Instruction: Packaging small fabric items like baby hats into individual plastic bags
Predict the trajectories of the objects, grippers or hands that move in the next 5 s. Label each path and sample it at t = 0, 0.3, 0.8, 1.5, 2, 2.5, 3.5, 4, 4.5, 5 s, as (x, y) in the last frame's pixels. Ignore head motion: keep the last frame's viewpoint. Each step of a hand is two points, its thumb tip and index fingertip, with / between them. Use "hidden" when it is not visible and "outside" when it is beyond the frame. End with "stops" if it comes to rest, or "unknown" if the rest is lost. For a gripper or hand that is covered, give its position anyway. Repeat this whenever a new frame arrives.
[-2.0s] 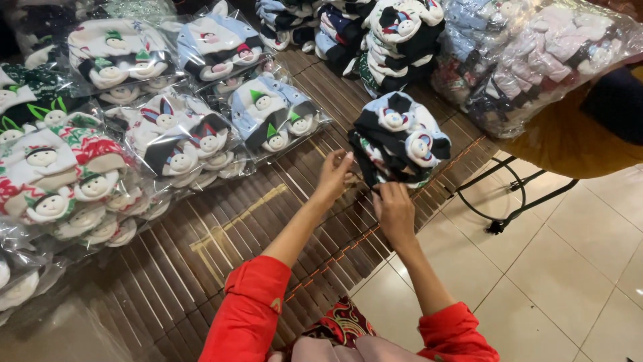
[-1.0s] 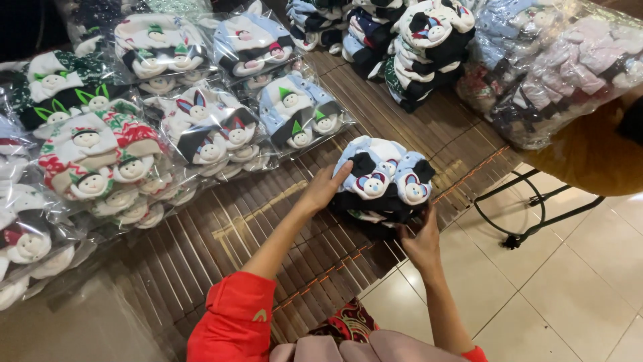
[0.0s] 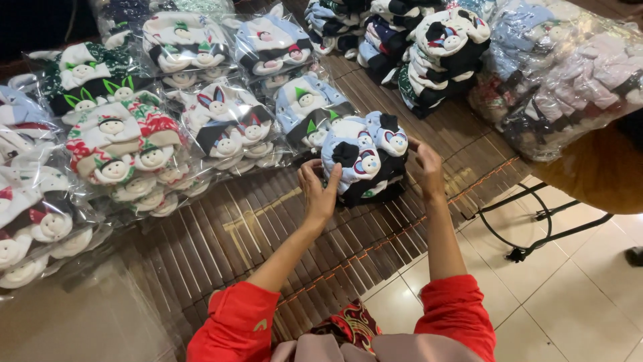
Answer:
light blue baby hat with black brim: (362, 136) (362, 135) (361, 144) (251, 248) (241, 245) (243, 265) (252, 243) (258, 244) (246, 245) (248, 241)
light blue baby bootie with animal face: (357, 159) (357, 161) (354, 160) (250, 261) (245, 266) (212, 265) (220, 261) (224, 252) (218, 253) (218, 253)
light blue baby bootie with animal face: (391, 137) (388, 137) (384, 140) (278, 238) (275, 245) (288, 236) (301, 223) (276, 242) (279, 252) (283, 259)
left hand: (341, 165)/(322, 161) (348, 168)/(327, 164) (337, 155)/(324, 151) (235, 276)/(228, 268) (271, 289)/(262, 256) (224, 271)/(216, 255) (277, 257)/(271, 252) (270, 244)/(268, 242) (280, 242)/(274, 243) (281, 245)/(273, 246)
right hand: (420, 144)/(409, 132) (390, 139)/(400, 130) (387, 140)/(406, 124) (282, 237)/(291, 211) (271, 273)/(265, 240) (295, 243)/(292, 231) (317, 231)/(314, 220) (280, 274)/(265, 264) (283, 284)/(274, 281) (282, 283)/(277, 281)

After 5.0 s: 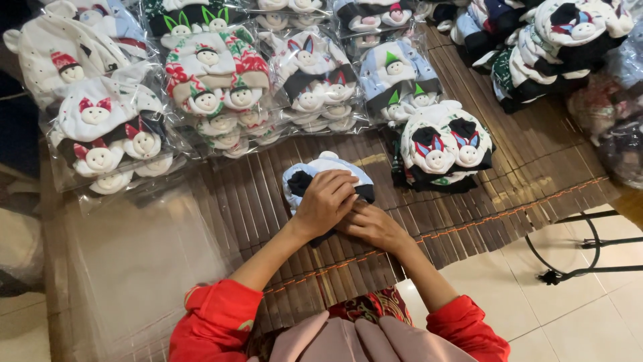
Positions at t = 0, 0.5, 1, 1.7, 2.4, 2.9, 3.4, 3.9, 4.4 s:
light blue baby bootie with animal face: (299, 184) (299, 184) (302, 189) (313, 187) (326, 227) (331, 237) (331, 239) (326, 238) (326, 234)
light blue baby bootie with animal face: (359, 206) (357, 213) (358, 214) (358, 217) (358, 217) (358, 217) (358, 217) (358, 217) (355, 222)
left hand: (360, 192)/(351, 192) (351, 204)/(347, 200) (332, 222)/(329, 222) (317, 225)/(318, 223) (313, 227)/(330, 209) (321, 238)/(325, 228) (327, 232)/(324, 229) (320, 232)/(326, 230) (327, 233)/(331, 230)
right hand: (348, 229)/(341, 227) (361, 234)/(351, 221) (329, 202)/(312, 192) (341, 193)/(340, 177) (330, 247)/(326, 239) (347, 250)/(339, 241) (340, 248)/(340, 235) (323, 246)/(324, 240) (370, 217)/(370, 213)

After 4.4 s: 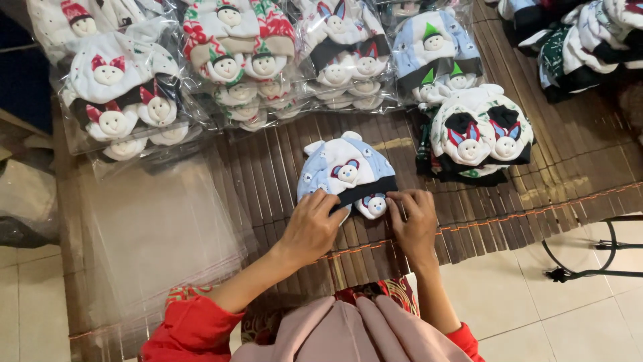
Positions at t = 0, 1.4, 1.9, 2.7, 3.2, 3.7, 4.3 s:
left hand: (340, 214)/(345, 211) (366, 199)/(364, 195) (330, 208)/(331, 206) (324, 214)/(329, 212) (326, 217)/(323, 219) (329, 219)/(325, 223) (326, 221)/(331, 213)
right hand: (388, 200)/(388, 196) (387, 194)/(385, 191) (370, 212)/(366, 205) (340, 215)/(342, 214) (346, 216)/(348, 215) (347, 215)/(345, 216) (346, 219)/(341, 215)

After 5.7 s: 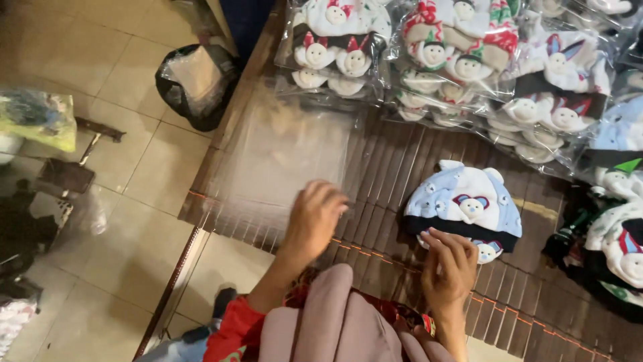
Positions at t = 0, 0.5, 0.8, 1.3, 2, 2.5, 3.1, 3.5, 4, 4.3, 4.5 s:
light blue baby hat with black brim: (465, 204) (465, 204) (465, 204) (465, 204) (465, 204) (469, 197) (461, 192) (460, 192) (491, 202) (535, 221) (483, 233)
light blue baby bootie with animal face: (429, 239) (429, 239) (429, 239) (429, 239) (429, 239) (445, 234) (438, 229) hidden hidden hidden hidden
clear plastic bag: (286, 161) (292, 165) (345, 189) (366, 179) (379, 188) (372, 182) (369, 185) (366, 183) (377, 186) stops
left hand: (343, 207)/(345, 200) (295, 196)/(288, 196) (359, 212)/(349, 208) (361, 229)/(361, 206) (349, 215)/(356, 206) (368, 217)/(374, 209) (358, 221)/(369, 220) (359, 222)/(373, 214) (365, 227)/(378, 217) (379, 229)/(390, 219) (372, 233)/(395, 216)
right hand: (432, 248)/(425, 234) (395, 245)/(387, 234) (367, 240)/(396, 210) (397, 225)/(429, 201) (430, 233)/(469, 211) (472, 209)/(535, 202) (431, 219)/(451, 204) (422, 234)/(445, 202) (491, 238)/(499, 220) (525, 265)/(538, 251) (486, 288)/(498, 265)

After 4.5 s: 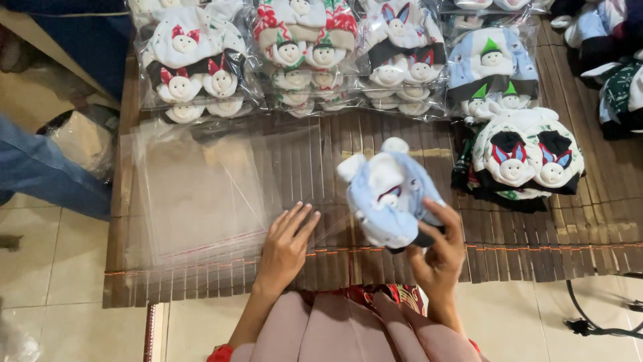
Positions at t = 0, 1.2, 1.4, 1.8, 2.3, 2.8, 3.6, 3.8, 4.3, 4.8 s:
light blue baby hat with black brim: (392, 198) (355, 236) (362, 221) (356, 214) (357, 212) (352, 215) (351, 202) (348, 195) (349, 189) (347, 180)
light blue baby bootie with animal face: hidden hidden hidden hidden (352, 266) (341, 264) (339, 251) (335, 241) (334, 233) (333, 219)
light blue baby bootie with animal face: hidden hidden hidden hidden (380, 253) (377, 252) (376, 241) (370, 235) (369, 227) (366, 212)
clear plastic bag: (291, 191) (313, 205) (315, 200) (325, 187) (332, 189) (337, 193) (338, 188) stops
left hand: (303, 235)/(317, 212) (319, 252)/(347, 219) (335, 261)/(367, 228) (356, 265)/(378, 235) (352, 265)/(356, 240) (327, 261)/(318, 244) (333, 258)/(320, 233) (319, 242)/(319, 230) (324, 250)/(322, 223) (315, 221)/(316, 229)
right hand: (409, 245)/(409, 222) (375, 272)/(369, 253) (379, 263)/(376, 242) (367, 259)/(369, 241) (401, 244)/(396, 226) (391, 239)/(400, 213) (374, 251)/(395, 207) (383, 235)/(394, 211) (378, 239)/(390, 209) (380, 217)/(384, 209)

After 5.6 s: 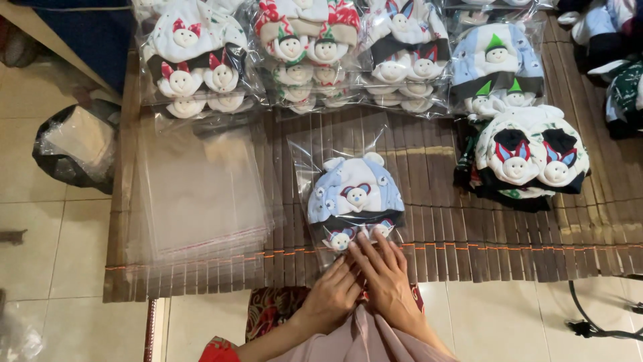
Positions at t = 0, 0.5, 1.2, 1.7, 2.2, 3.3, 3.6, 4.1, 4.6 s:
light blue baby hat with black brim: (355, 194) (348, 178) (345, 170) (349, 169) (351, 171) (354, 163) (352, 177) (352, 168) (352, 168)
light blue baby bootie with animal face: (340, 240) (333, 224) (333, 213) (337, 215) (338, 214) (336, 205) (337, 221) (336, 214) (336, 214)
light blue baby bootie with animal face: (381, 230) (374, 208) (369, 204) (373, 205) (376, 206) (379, 199) (375, 214) (376, 207) (376, 207)
clear plastic bag: (350, 201) (349, 194) (347, 199) (350, 200) (352, 202) (355, 173) (352, 189) (354, 179) (354, 179)
left hand: (359, 289)/(355, 286) (361, 299)/(363, 281) (327, 275)/(332, 267) (324, 254)/(328, 251) (318, 232)/(299, 202) (310, 220)/(306, 214) (312, 243)/(309, 232) (245, 159)/(217, 113) (213, 92)/(227, 71)
right hand: (363, 274)/(352, 242) (341, 241)/(340, 212) (398, 288)/(386, 276) (402, 232)/(393, 232) (400, 220)/(409, 199) (407, 217)/(407, 212) (405, 233)/(403, 226) (405, 158)/(402, 133) (391, 108)/(392, 58)

